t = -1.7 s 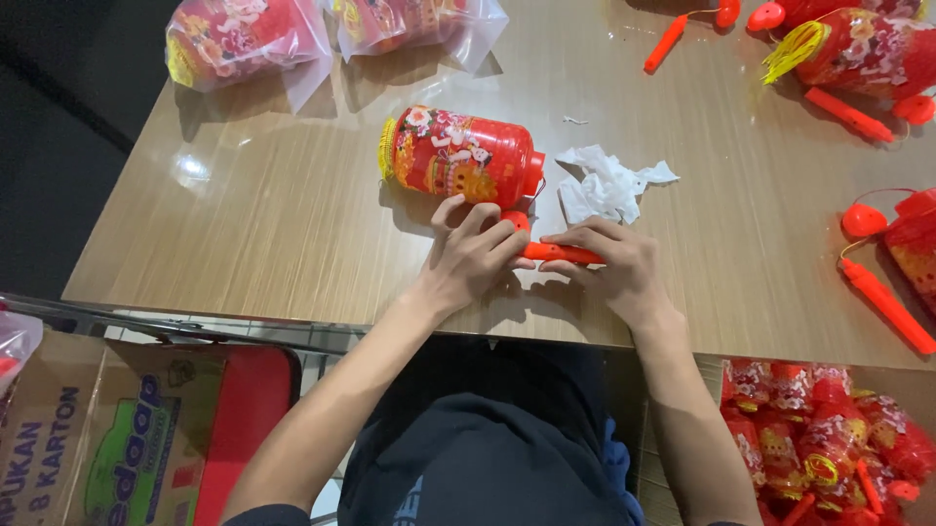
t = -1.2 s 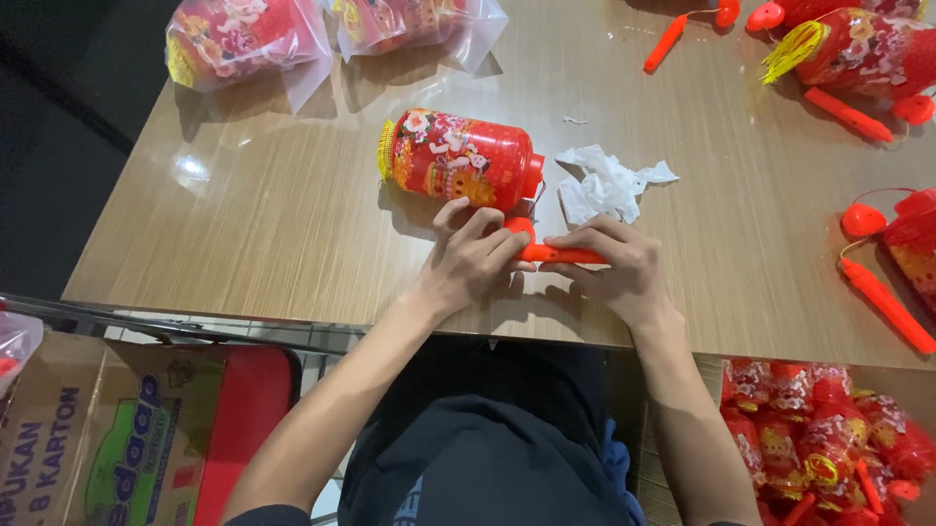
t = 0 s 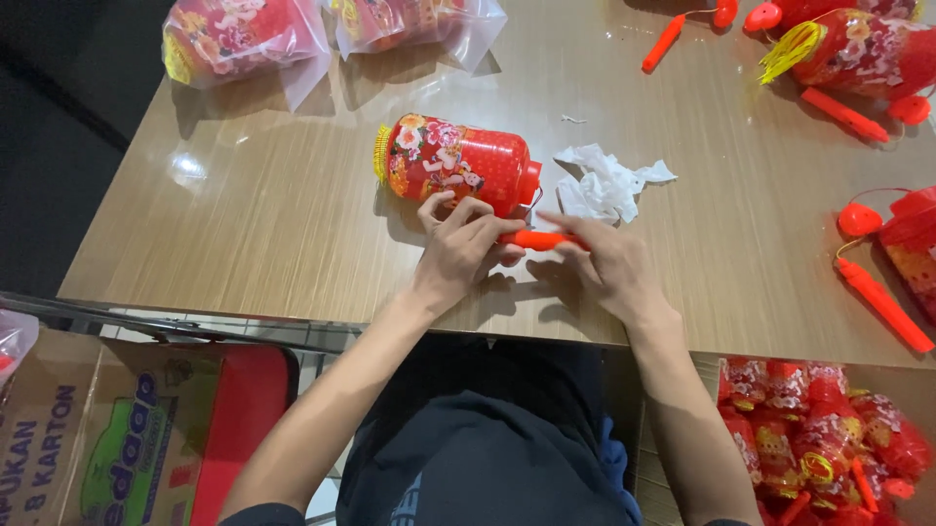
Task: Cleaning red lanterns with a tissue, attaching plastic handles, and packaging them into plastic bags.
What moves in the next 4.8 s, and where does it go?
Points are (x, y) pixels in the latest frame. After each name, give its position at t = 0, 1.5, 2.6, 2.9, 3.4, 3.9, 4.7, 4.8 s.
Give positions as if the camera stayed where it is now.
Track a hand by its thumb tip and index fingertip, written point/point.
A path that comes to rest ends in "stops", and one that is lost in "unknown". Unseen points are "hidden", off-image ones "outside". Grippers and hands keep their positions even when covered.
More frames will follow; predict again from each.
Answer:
red plastic lantern handle: (544, 241) (505, 241) (526, 233) (503, 223) (500, 240) (492, 244) (543, 278) (555, 289)
small red handle cap: hidden (571, 222) (467, 265) stops
pair of blue and white batteries: hidden hidden (594, 256) (636, 243) (667, 243) (642, 252) stops
left hand: (525, 250)/(519, 223) (522, 248)/(514, 228) (532, 242)/(524, 215) (500, 229)/(495, 207) (493, 243)/(488, 223) (484, 252)/(477, 231) (539, 306)/(515, 294) (554, 315)/(532, 301)
right hand: (549, 250)/(546, 221) (556, 242)/(569, 203) (565, 252)/(566, 229) (644, 216)/(616, 220) (648, 243)/(659, 228) (669, 228)/(663, 219) (618, 247)/(623, 234) (563, 286)/(563, 266)

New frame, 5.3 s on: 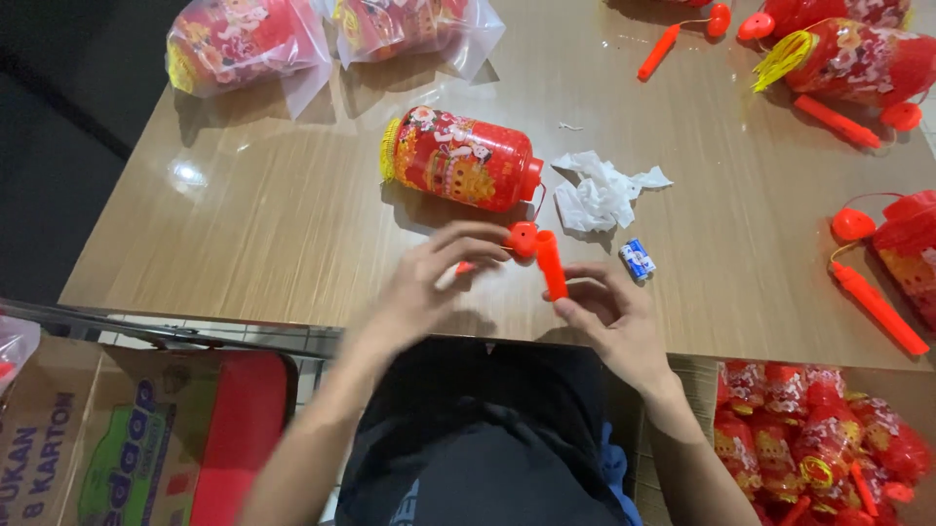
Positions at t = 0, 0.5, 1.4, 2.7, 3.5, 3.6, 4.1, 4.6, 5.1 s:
red lantern with yellow tassel: (462, 158) (462, 158) (462, 158) (462, 158) (462, 158) (462, 158) (462, 158) (462, 158) (449, 190)
red plastic lantern handle: (551, 267) (564, 268) (567, 240) (576, 246) (582, 246) (581, 241) (578, 246) (579, 250) (630, 214)
small red handle cap: (464, 267) (485, 260) (511, 233) (518, 240) (519, 239) (517, 236) (514, 242) (519, 247) (579, 201)
left hand: (494, 282)/(513, 268) (489, 274)/(496, 246) (524, 246)/(528, 216) (537, 252)/(537, 226) (544, 253)/(543, 225) (541, 251)/(538, 225) (543, 257)/(538, 226) (545, 265)/(544, 230) (430, 233)/(439, 152)
right hand: (554, 310)/(559, 274) (579, 285)/(578, 258) (589, 256)/(582, 232) (596, 255)/(588, 231) (604, 257)/(602, 234) (593, 268)/(600, 216) (597, 250)/(602, 245) (596, 243)/(592, 253) (655, 202)/(647, 212)

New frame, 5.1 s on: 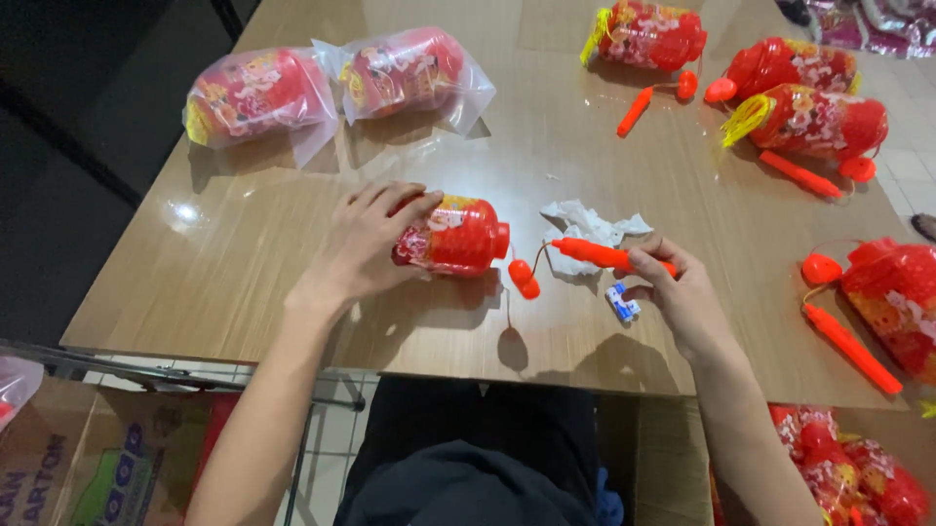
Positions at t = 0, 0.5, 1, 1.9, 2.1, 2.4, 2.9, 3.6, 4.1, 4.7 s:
red lantern with yellow tassel: (443, 235) (527, 101) (575, 54) (547, 77) stops
red plastic lantern handle: (610, 257) (568, 180) (545, 127) (527, 129) stops
small red handle cap: (563, 245) (585, 139) (571, 131) (554, 121) stops
red lantern with yellow tassel: (649, 37) (649, 37) (649, 37) (649, 37) (659, 31) (645, 44) (662, 14) (457, 227) (413, 236) (413, 236)
red plastic lantern handle: (635, 111) (635, 111) (635, 111) (635, 111) (636, 107) (651, 124) (670, 91) (537, 282) (533, 299) (533, 301)
left hand: (424, 274)/(434, 200) (537, 108)/(498, 92) (575, 122)/(558, 41) (621, 22)/outside (631, 15)/outside (667, 22)/(679, 6) (640, 65)/outside (467, 259)/(441, 188) (515, 293)/(509, 271) (507, 299)/(500, 280)
right hand: (632, 247)/(626, 256) (546, 197)/(548, 167) (539, 121)/(540, 133) (639, 87)/(642, 97) (638, 95)/(643, 88) (649, 114)/(658, 104) (667, 90)/(699, 77) (529, 282)/(535, 254) (520, 297)/(516, 279) (534, 307)/(523, 289)

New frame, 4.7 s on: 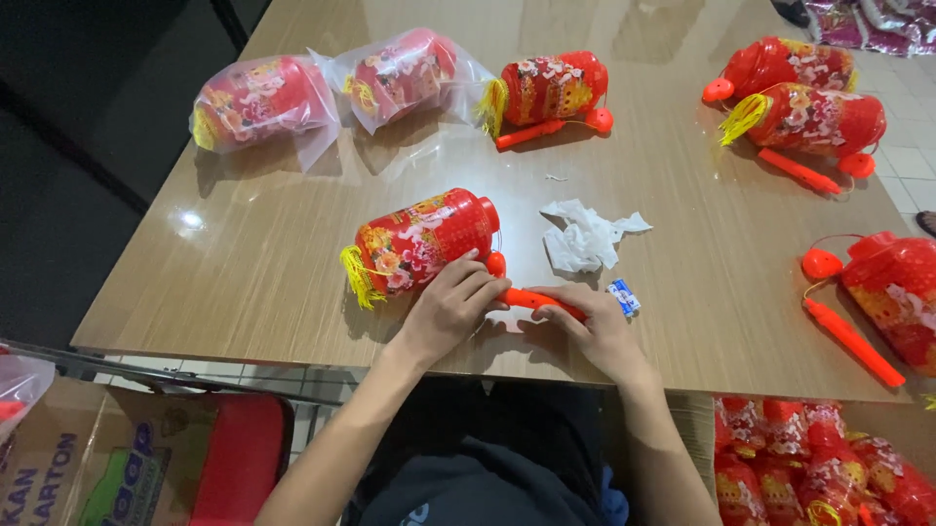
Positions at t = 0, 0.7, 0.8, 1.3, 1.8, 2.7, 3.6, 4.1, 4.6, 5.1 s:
red lantern with yellow tassel: (424, 241) (424, 241) (424, 241) (421, 238) (424, 237) (435, 250) (439, 234) (431, 228) (417, 213) (434, 167)
red plastic lantern handle: (538, 302) (542, 305) (537, 308) (515, 347) (515, 347) (515, 347) (515, 347) (466, 393) (457, 393) (485, 390)
crumpled white tissue: (586, 237) (586, 237) (586, 237) (586, 237) (580, 164) (469, 198) (474, 198) (465, 187) (456, 176) (512, 146)
left hand: (512, 301)/(506, 282) (517, 305)/(504, 288) (516, 306)/(505, 289) (442, 289)/(399, 221) (412, 282)/(354, 209) (446, 297)/(396, 225) (440, 254)/(361, 229) (397, 213)/(362, 200) (392, 191)/(349, 192) (381, 159)/(368, 156)
right hand: (539, 308)/(528, 291) (540, 312)/(537, 290) (542, 308)/(539, 304) (555, 297)/(558, 281) (579, 185)/(595, 157) (476, 198)/(458, 201) (476, 206)/(471, 234) (444, 194)/(437, 204) (449, 190)/(436, 192) (508, 179)/(500, 160)

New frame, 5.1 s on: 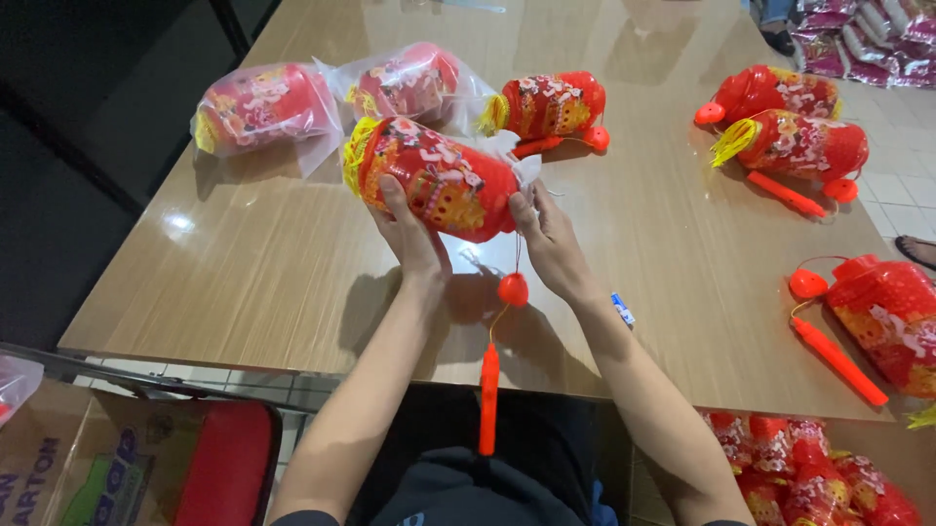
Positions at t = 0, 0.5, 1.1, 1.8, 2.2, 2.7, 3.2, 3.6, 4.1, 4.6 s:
red lantern with yellow tassel: (437, 178) (441, 180) (464, 189) (491, 219) (487, 213) (474, 191) (469, 188) (477, 186) (451, 175) (454, 175)
red plastic lantern handle: (488, 399) (486, 326) (489, 318) (482, 297) stops
crumpled white tissue: (515, 161) (514, 152) (524, 152) (450, 151) (421, 164) (471, 134) (496, 137) (491, 130) (533, 180) (521, 155)
left hand: (387, 169)/(372, 165) (390, 168)/(395, 177) (425, 173)/(420, 166) (458, 194)/(441, 170) (457, 190)/(434, 169) (431, 171)/(426, 149) (419, 184)/(442, 166) (419, 182)/(443, 163) (403, 180)/(411, 177) (398, 176)/(429, 181)
right hand: (511, 193)/(503, 173) (495, 196)/(502, 145) (494, 197)/(510, 148) (420, 186)/(420, 168) (411, 188)/(417, 171) (442, 161)/(459, 139) (501, 152)/(509, 111) (461, 123)/(462, 132) (541, 169)/(525, 176) (526, 195)/(528, 162)

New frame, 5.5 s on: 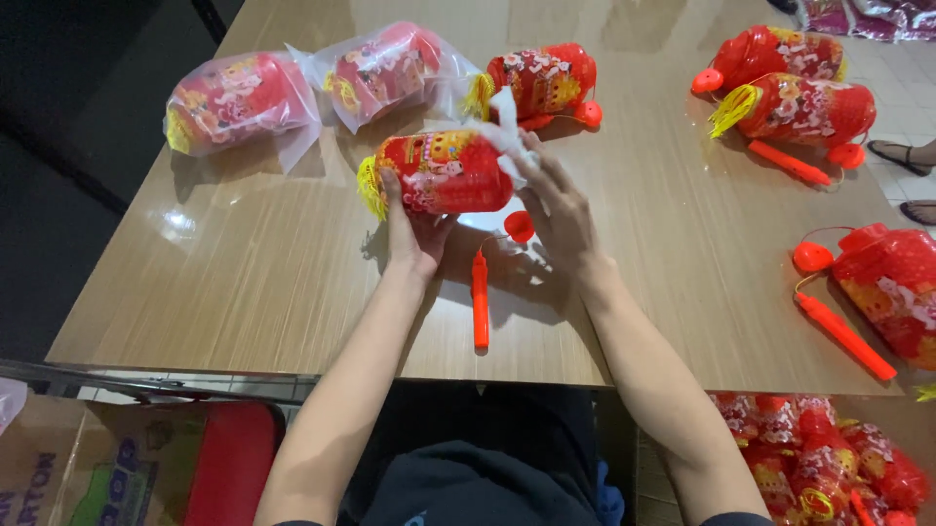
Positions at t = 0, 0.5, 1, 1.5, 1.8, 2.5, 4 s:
red lantern with yellow tassel: (442, 172) (440, 169) (459, 169) (451, 172) (452, 174) (437, 168) (373, 190)
crumpled white tissue: (506, 136) (489, 142) (415, 140) (467, 125) (443, 121) (475, 142) (558, 160)
left hand: (377, 163)/(422, 168) (380, 165)/(422, 174) (408, 189)/(390, 202) (403, 170)/(388, 180) (406, 178)/(386, 182) (367, 162)/(413, 168) (384, 197)/(297, 163)
right hand: (516, 184)/(504, 161) (466, 206)/(469, 156) (394, 213)/(388, 152) (458, 157)/(447, 127) (437, 141)/(427, 123) (488, 185)/(477, 140) (573, 154)/(576, 146)

